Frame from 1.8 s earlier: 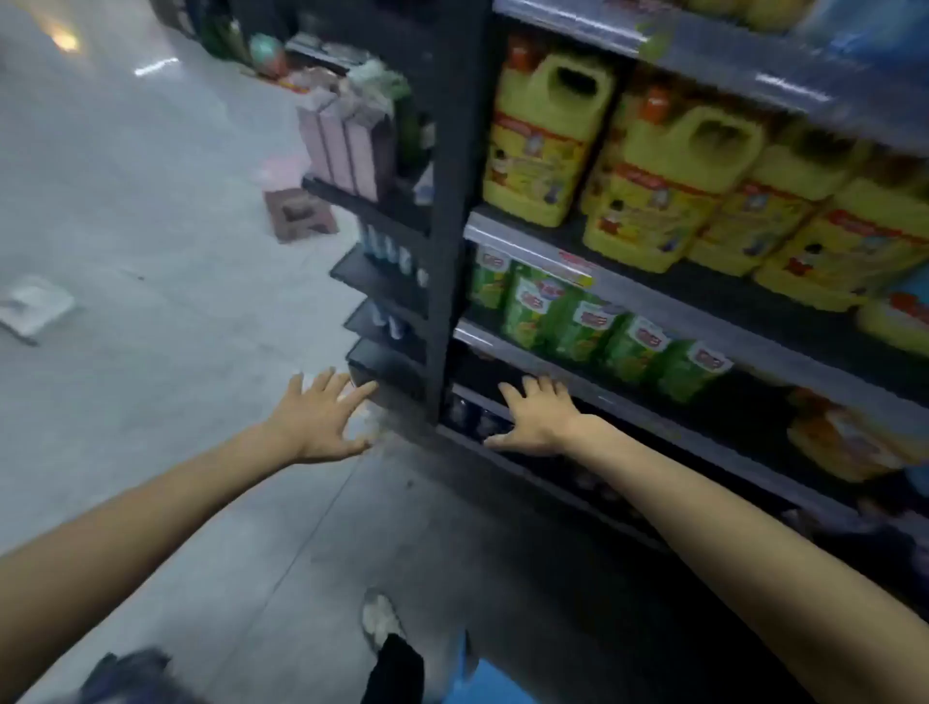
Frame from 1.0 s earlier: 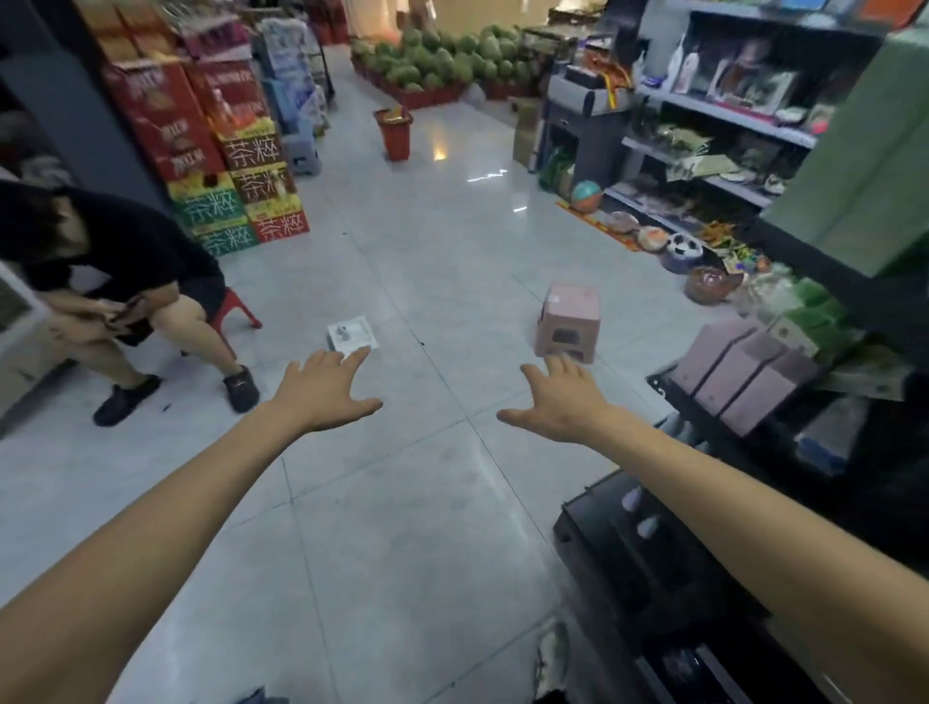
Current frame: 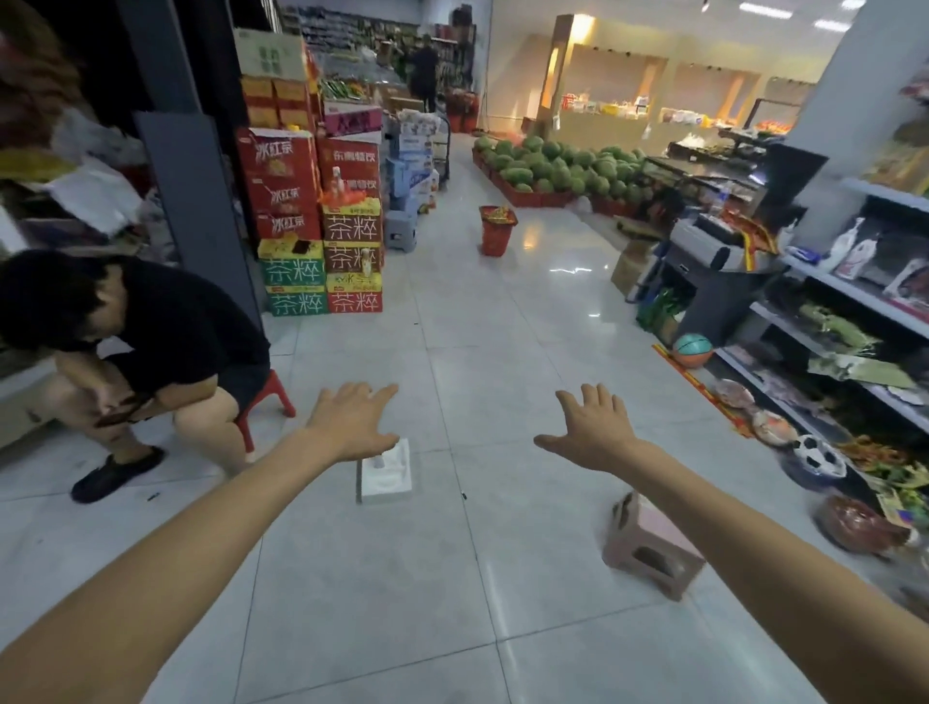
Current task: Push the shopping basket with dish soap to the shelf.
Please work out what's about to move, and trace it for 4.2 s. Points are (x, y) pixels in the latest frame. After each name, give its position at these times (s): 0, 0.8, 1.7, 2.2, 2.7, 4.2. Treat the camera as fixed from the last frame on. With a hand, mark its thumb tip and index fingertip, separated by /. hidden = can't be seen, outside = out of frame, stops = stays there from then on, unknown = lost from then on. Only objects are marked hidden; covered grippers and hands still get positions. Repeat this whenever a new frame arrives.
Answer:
left hand: (397, 436)/(393, 382) (481, 284)/(480, 264) (491, 208)/(487, 198) (515, 185)/(509, 178) (512, 180)/(507, 174) (508, 147)/(503, 144)
right hand: (536, 434)/(565, 397) (552, 302)/(570, 286) (536, 210)/(551, 201) (550, 193)/(563, 187) (541, 184)/(550, 178) (526, 148)/(530, 144)

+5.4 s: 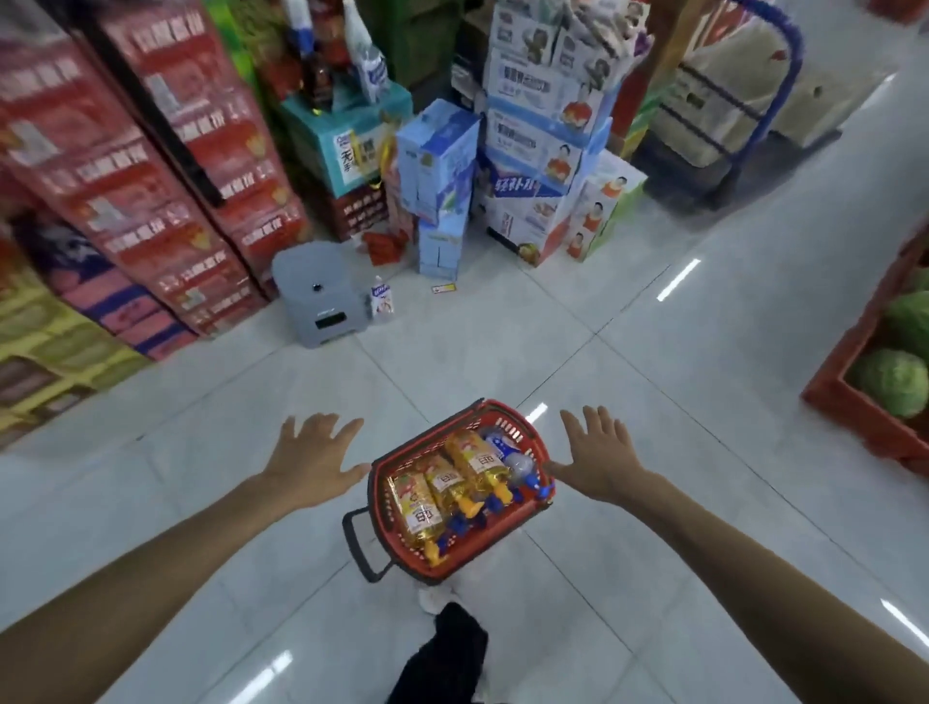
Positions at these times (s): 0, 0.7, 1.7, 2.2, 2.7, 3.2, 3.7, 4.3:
red shopping basket: (460, 491) (460, 491) (468, 490) (451, 514) (396, 546) (223, 596) outside outside
yellow dish soap pump bottle: (476, 460) (476, 460) (477, 463) (456, 478) (380, 494) (187, 528) outside outside
yellow dish soap pump bottle: (444, 480) (444, 480) (440, 480) (417, 509) (311, 581) (108, 636) outside outside
left hand: (367, 460)/(355, 413) (413, 506)/(388, 503) (389, 517)/(381, 523) (364, 565)/(353, 583) outside outside outside outside
right hand: (534, 459)/(566, 407) (515, 453)/(523, 420) (520, 438)/(523, 431) (497, 435)/(503, 426) (437, 399)/(438, 379) (259, 400)/(275, 392) outside outside

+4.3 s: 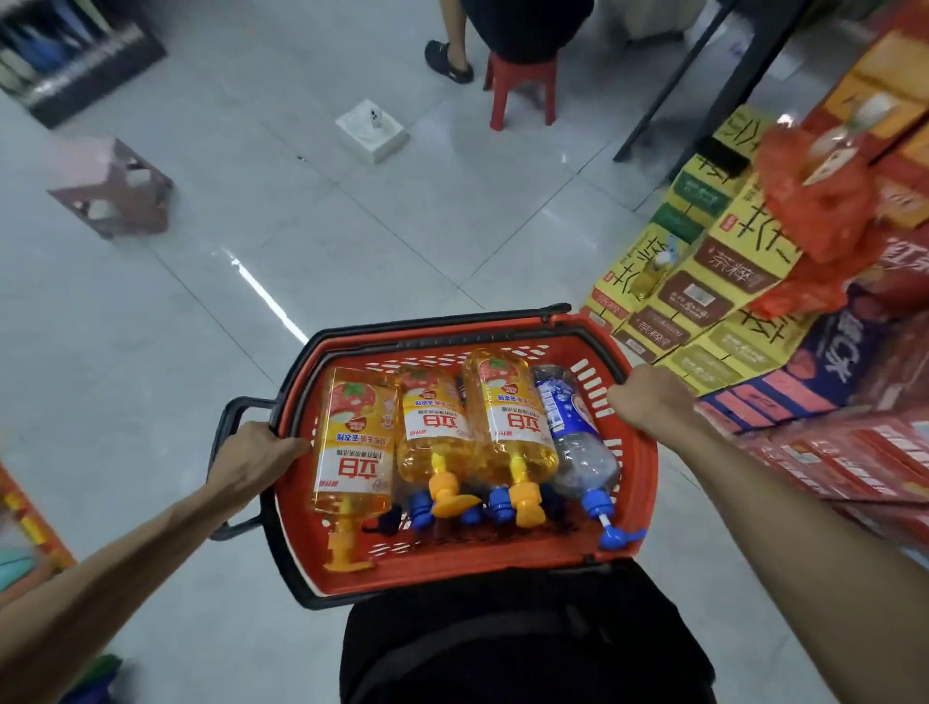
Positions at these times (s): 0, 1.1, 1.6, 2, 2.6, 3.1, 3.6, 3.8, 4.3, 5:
red shopping basket: (462, 456) (308, 107) (254, 6) outside outside outside outside outside outside outside
yellow dish soap pump bottle: (509, 420) (330, 74) outside outside outside outside outside outside outside outside
yellow dish soap pump bottle: (434, 424) (280, 89) outside outside outside outside outside outside outside outside
left hand: (307, 446)/(293, 466) (197, 121)/(193, 133) (157, 23)/(154, 29) outside outside outside outside outside outside outside
right hand: (610, 387)/(627, 399) (388, 44)/(409, 55) outside outside outside outside outside outside outside outside

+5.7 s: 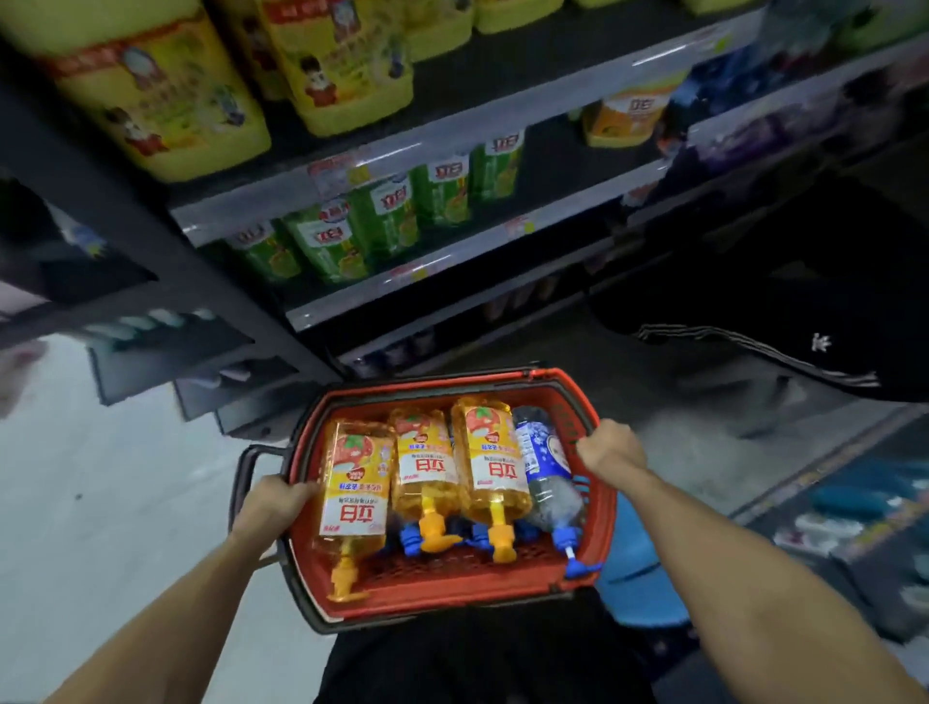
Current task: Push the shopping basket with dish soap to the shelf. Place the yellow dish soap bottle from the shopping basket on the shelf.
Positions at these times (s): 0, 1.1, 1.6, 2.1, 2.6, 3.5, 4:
red shopping basket: (447, 496) (417, 454) (408, 439) stops
yellow dish soap pump bottle: (491, 463) (429, 425) (417, 409) (415, 410) (415, 410) (427, 417) (437, 423)
yellow dish soap pump bottle: (424, 466) (399, 446) (393, 431) stops
left hand: (316, 488)/(301, 498) (339, 479)/(334, 488) (347, 469)/(325, 478) (393, 471)/(369, 464) (428, 458)/(402, 451) (425, 416)/(411, 413) (426, 417)/(418, 416)
right hand: (584, 442)/(598, 442) (475, 398)/(481, 401) (465, 415)/(469, 391) (450, 432)/(451, 404) (436, 436)/(418, 412) (438, 415)/(404, 405) (447, 411)/(418, 407)

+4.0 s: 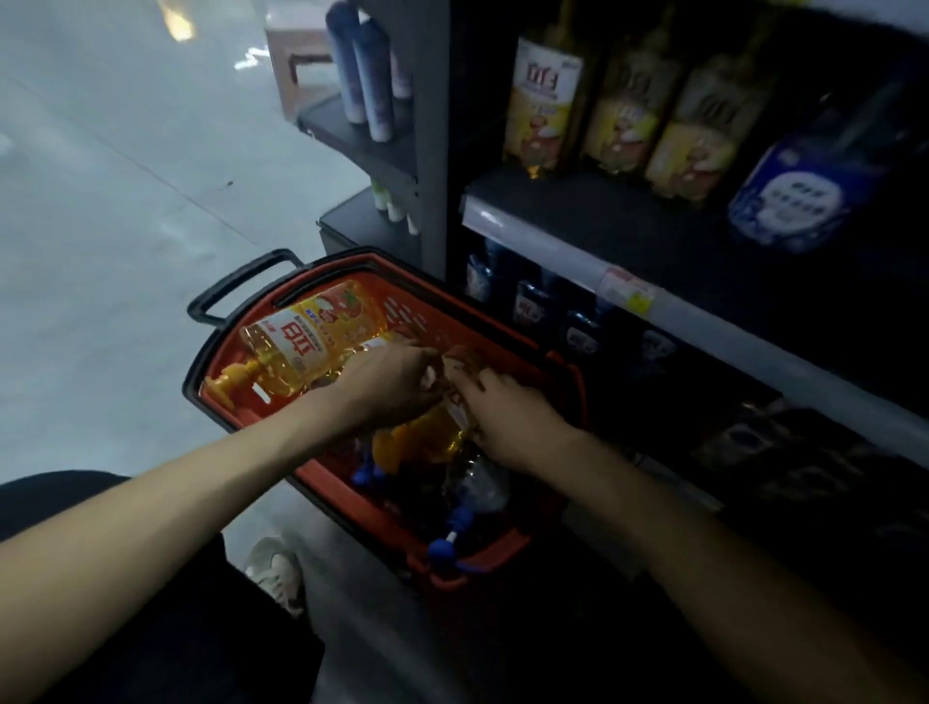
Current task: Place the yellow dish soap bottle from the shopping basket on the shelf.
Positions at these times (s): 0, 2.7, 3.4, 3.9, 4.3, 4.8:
yellow dish soap pump bottle: (443, 414) (453, 318) (528, 264) (583, 207) (602, 163) (623, 137)
left hand: (443, 379)/(437, 370) (413, 300)/(435, 232) (500, 286)/(496, 260) (577, 229)/(558, 199) (590, 190)/(586, 151) (616, 153)/(583, 129)
right hand: (478, 429)/(456, 363) (452, 354)/(468, 318) (508, 296)/(568, 245) (565, 233)/(625, 190) (586, 190)/(622, 156) (597, 188)/(645, 157)

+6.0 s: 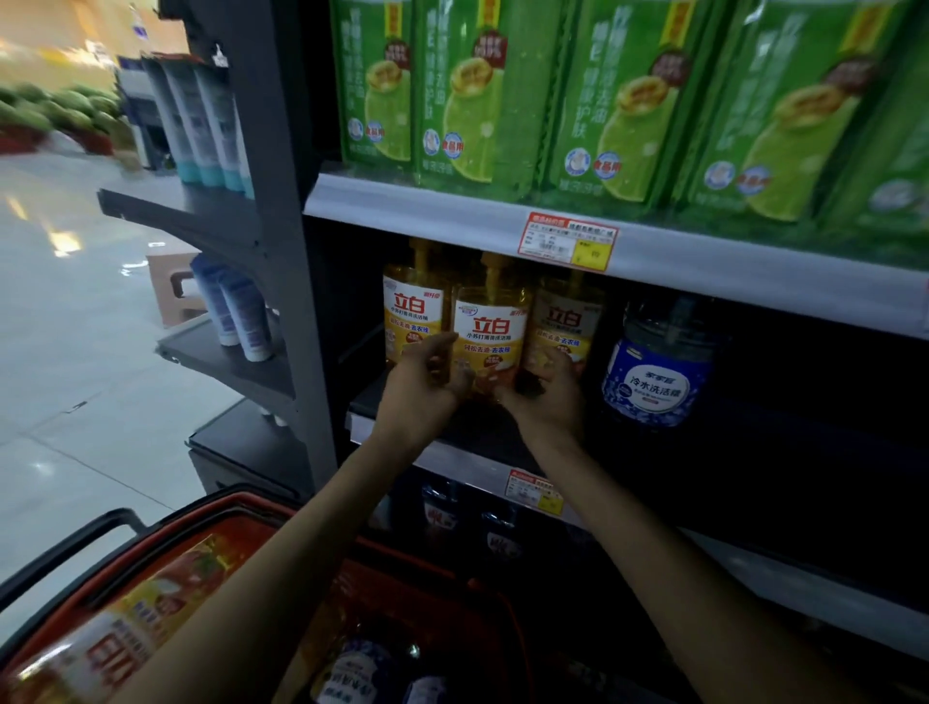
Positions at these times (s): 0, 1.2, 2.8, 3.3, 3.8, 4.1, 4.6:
yellow dish soap pump bottle: outside outside (252, 670) (314, 657) (408, 552) (478, 497) (564, 416)
left hand: (470, 369)/(455, 332) outside/(235, 606) outside/(229, 597) unknown
right hand: (491, 388)/(531, 347) outside/(347, 579) outside/(372, 618) (346, 699)/(340, 534) (418, 614)/(434, 548) (463, 568)/(496, 480) (531, 468)/(572, 420)

